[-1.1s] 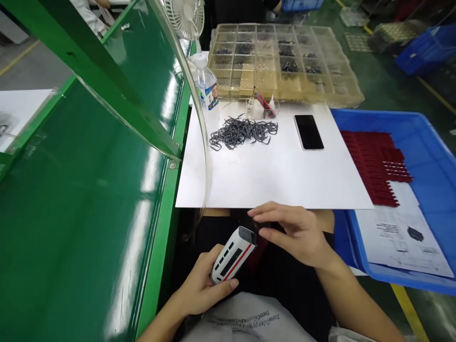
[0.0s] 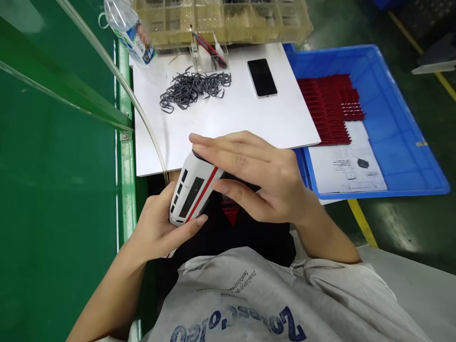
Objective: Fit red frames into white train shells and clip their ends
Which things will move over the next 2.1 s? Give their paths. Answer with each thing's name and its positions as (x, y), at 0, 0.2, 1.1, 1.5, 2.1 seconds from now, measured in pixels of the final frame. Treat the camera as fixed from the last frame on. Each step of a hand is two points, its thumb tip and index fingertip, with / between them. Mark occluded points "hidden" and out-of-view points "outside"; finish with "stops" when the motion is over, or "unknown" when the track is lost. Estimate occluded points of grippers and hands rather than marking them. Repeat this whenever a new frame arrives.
white train shell with red stripe: (194, 188) (203, 202) (227, 252) (225, 257) (230, 248)
left hand: (202, 214)/(196, 201) (211, 222)/(200, 215) (225, 259)/(225, 245) (224, 264)/(225, 251) (227, 257)/(229, 242)
right hand: (219, 181)/(184, 164) (236, 200)/(203, 177) (255, 256)/(247, 248) (252, 262)/(243, 255) (259, 251)/(247, 240)

